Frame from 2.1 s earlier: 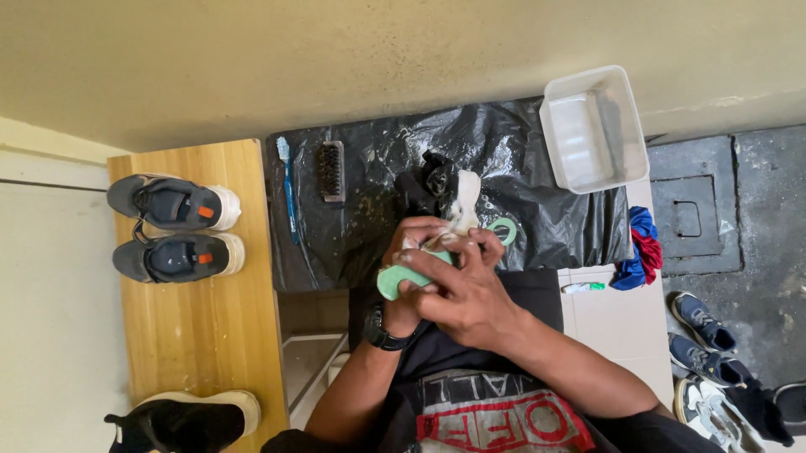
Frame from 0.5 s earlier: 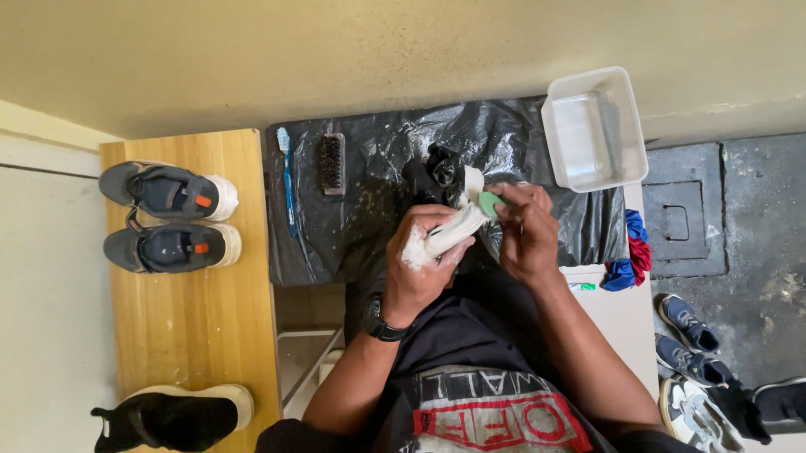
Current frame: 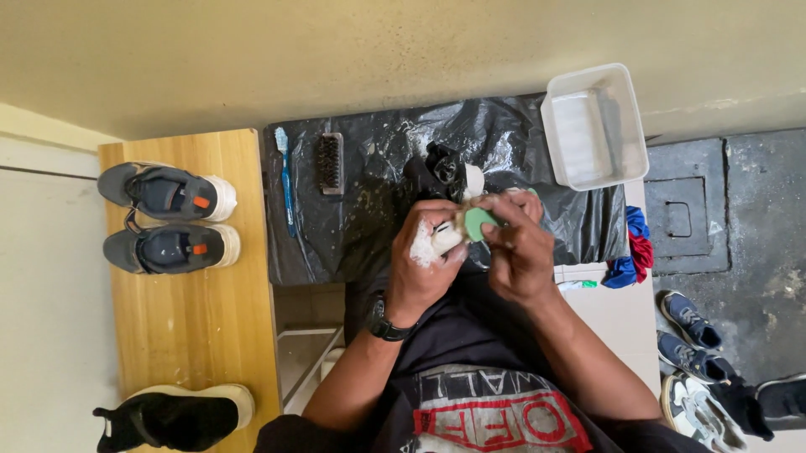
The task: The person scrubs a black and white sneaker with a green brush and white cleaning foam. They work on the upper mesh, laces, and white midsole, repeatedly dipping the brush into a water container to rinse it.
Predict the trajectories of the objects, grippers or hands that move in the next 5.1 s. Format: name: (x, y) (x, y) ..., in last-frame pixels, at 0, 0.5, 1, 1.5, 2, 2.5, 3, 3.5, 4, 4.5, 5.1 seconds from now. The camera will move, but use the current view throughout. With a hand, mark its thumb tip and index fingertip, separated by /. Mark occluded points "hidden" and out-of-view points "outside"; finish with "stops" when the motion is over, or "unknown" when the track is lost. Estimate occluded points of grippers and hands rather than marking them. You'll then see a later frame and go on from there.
green scrub brush: (482, 223) (489, 221) (489, 180) (466, 241) (486, 200) (479, 222) (474, 221) (482, 206) (459, 250) (472, 205) (466, 235)
left hand: (466, 230)/(454, 216) (470, 227)/(460, 215) (476, 230)/(461, 216) (468, 231)/(461, 216) (471, 230)/(453, 218) (470, 227)/(458, 214) (458, 230)/(446, 217) (466, 235)/(448, 224) (472, 236)/(464, 223) (453, 234)/(431, 222) (460, 239)/(448, 223)
right hand: (481, 227)/(484, 235) (497, 222)/(490, 204) (500, 199)/(498, 163) (467, 254)/(439, 238) (496, 216)/(488, 194) (486, 236)/(480, 224) (485, 236)/(472, 223) (491, 223)/(485, 214) (484, 267)/(456, 258) (481, 218)/(477, 214) (480, 253)/(465, 244)

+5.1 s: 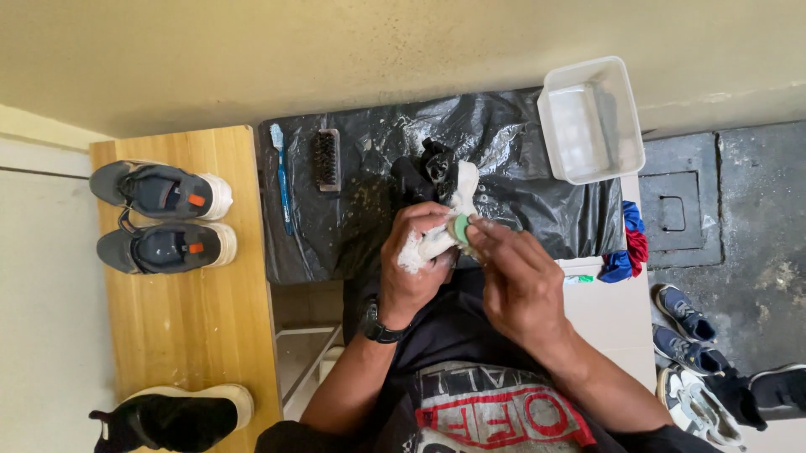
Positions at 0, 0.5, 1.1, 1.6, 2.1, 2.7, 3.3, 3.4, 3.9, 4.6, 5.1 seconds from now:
black and white sneaker: (445, 196) (449, 199) (432, 207) (437, 206) (439, 206) (426, 211) (428, 207) (430, 207) (430, 205) (423, 204) (414, 207)
green scrub brush: (465, 230) (449, 258) (463, 202) (454, 238) (434, 265) (462, 191) (451, 206) (453, 219) (470, 185) (450, 212) (440, 207)
left hand: (458, 235)/(446, 219) (458, 240)/(446, 223) (447, 239)/(424, 235) (444, 241)/(425, 238) (444, 260)/(428, 238) (431, 254)/(410, 250) (439, 255)/(419, 250) (439, 254)/(419, 251) (433, 254)/(414, 249) (436, 239)/(405, 236) (425, 237)/(391, 232)
right hand: (479, 248)/(464, 240) (473, 276)/(448, 259) (472, 216)/(464, 214) (470, 256)/(455, 249) (441, 281)/(429, 278) (468, 204)/(463, 202) (458, 226)/(458, 227) (463, 234)/(460, 235) (475, 201)/(474, 201) (457, 226)/(458, 221) (443, 222)/(443, 209)

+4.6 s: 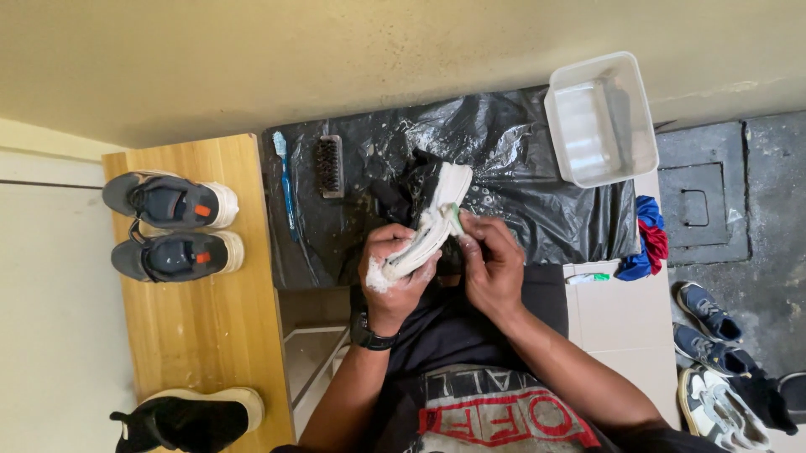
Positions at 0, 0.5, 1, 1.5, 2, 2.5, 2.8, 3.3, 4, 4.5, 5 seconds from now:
green scrub brush: (455, 219) (444, 214) (467, 163) (450, 222) (456, 173) (453, 185) (454, 208) (431, 251) (454, 195) (420, 268) (450, 202)
left hand: (440, 248)/(408, 246) (428, 246)/(394, 242) (432, 250)/(395, 247) (430, 248)/(393, 244) (423, 246)/(387, 242) (436, 244)/(399, 238) (447, 239)/(419, 233) (435, 239)/(416, 231) (446, 240)/(419, 230) stops
right hand: (462, 233)/(462, 229) (448, 229)/(447, 216) (471, 174)/(471, 174) (455, 231)/(451, 226) (461, 186)/(461, 186) (458, 199)/(456, 196) (465, 225)/(460, 216) (443, 265)/(428, 257) (466, 209)/(461, 202) (432, 287)/(412, 279) (463, 215)/(459, 207)

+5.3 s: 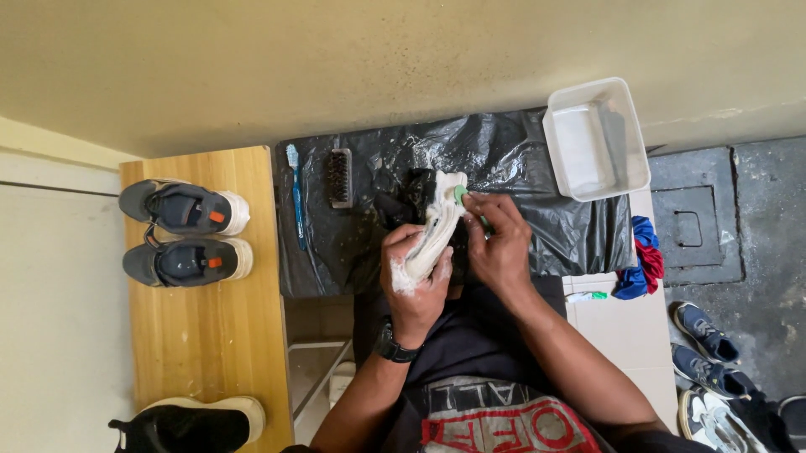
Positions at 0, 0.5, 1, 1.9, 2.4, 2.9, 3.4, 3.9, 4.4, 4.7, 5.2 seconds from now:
black and white sneaker: (432, 225) (437, 213) (440, 211) (429, 226) (431, 226) (422, 227) (422, 226) (424, 222) (421, 230) (428, 231) (435, 226)
green scrub brush: (463, 198) (451, 237) (439, 254) (467, 176) (454, 224) (454, 187) (450, 189) (434, 223) (458, 187) (470, 183) (451, 247)
left hand: (448, 247)/(421, 237) (454, 243)/(434, 238) (447, 247)/(424, 236) (447, 252)/(413, 247) (446, 253)/(415, 248) (436, 253)/(402, 245) (440, 247)/(404, 239) (433, 244)/(410, 233) (428, 262)/(401, 254) (433, 270)/(409, 267) (438, 270)/(414, 269)
right hand: (466, 212)/(466, 209) (458, 257)/(453, 247) (443, 267)/(434, 258) (475, 187)/(472, 187) (464, 235)/(459, 228) (458, 202)/(455, 201) (456, 206)/(455, 210) (446, 241)/(439, 232) (463, 201)/(461, 202) (476, 194)/(472, 196) (464, 261)/(458, 264)

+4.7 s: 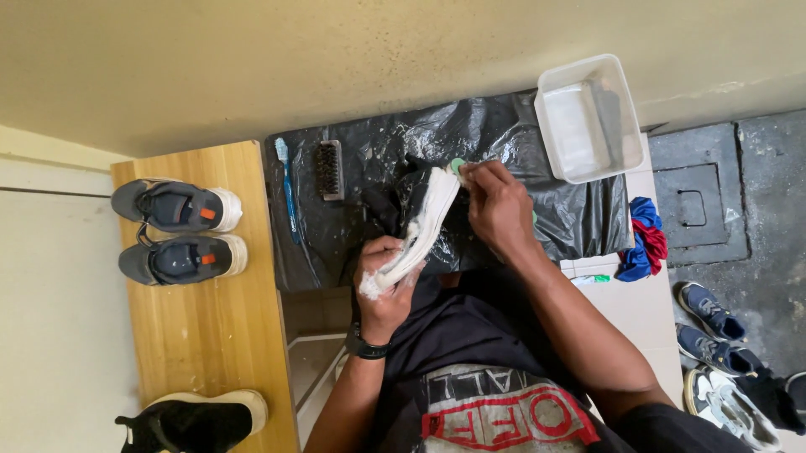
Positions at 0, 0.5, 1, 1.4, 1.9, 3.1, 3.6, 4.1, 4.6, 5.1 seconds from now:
black and white sneaker: (417, 220) (424, 215) (428, 225) (428, 225) (432, 218) (434, 220) (430, 224) (430, 221) (436, 230) (439, 227)
green scrub brush: (460, 170) (440, 236) (460, 190) (453, 186) (435, 256) (441, 241) (576, 108) (557, 104) (439, 198) (440, 190)
left hand: (424, 260)/(399, 258) (429, 260)/(404, 259) (425, 275)/(412, 277) (427, 275)/(418, 276) (423, 270)/(410, 271) (431, 277)/(431, 273) (423, 268)/(421, 257) (423, 265)/(419, 254) (434, 271)/(436, 268) (435, 269)/(438, 273)
right hand: (466, 181)/(462, 183) (454, 249)/(448, 253) (468, 202)/(462, 207) (461, 201)/(457, 201) (452, 269)/(437, 263) (462, 252)/(449, 246) (582, 120)/(571, 107) (569, 124)/(561, 100) (458, 212)/(446, 210) (455, 206)/(445, 206)

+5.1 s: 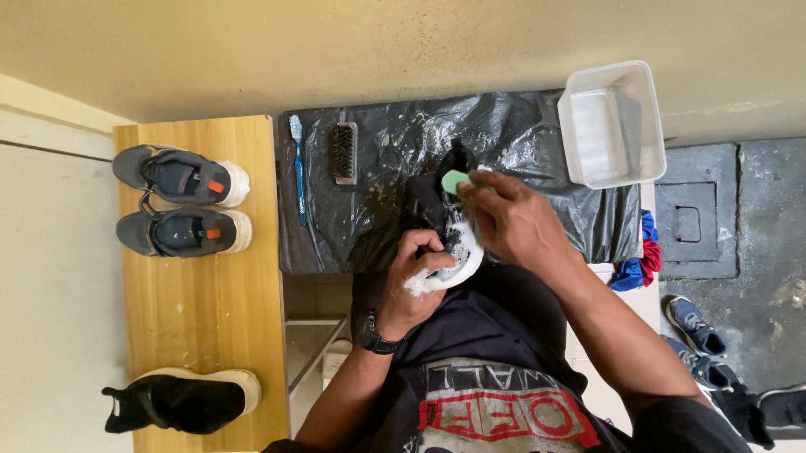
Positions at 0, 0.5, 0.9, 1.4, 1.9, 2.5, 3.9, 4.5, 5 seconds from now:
green scrub brush: (458, 182) (464, 250) (466, 216) (469, 169) (449, 255) (464, 163) (467, 162) (467, 174) (474, 186)
left hand: (445, 262)/(450, 266) (449, 264)/(446, 265) (449, 264)/(440, 267) (448, 260)/(431, 263) (445, 249)/(425, 259) (438, 261)/(420, 264) (448, 270)/(444, 279) (448, 272)/(445, 279) (439, 270)/(431, 275)
right hand: (472, 200)/(462, 198) (479, 270)/(470, 266) (482, 236)/(471, 232) (481, 186)/(471, 184) (461, 276)/(451, 271) (472, 180)/(465, 177) (486, 173)/(474, 176) (487, 189)/(473, 187) (482, 206)/(474, 194)

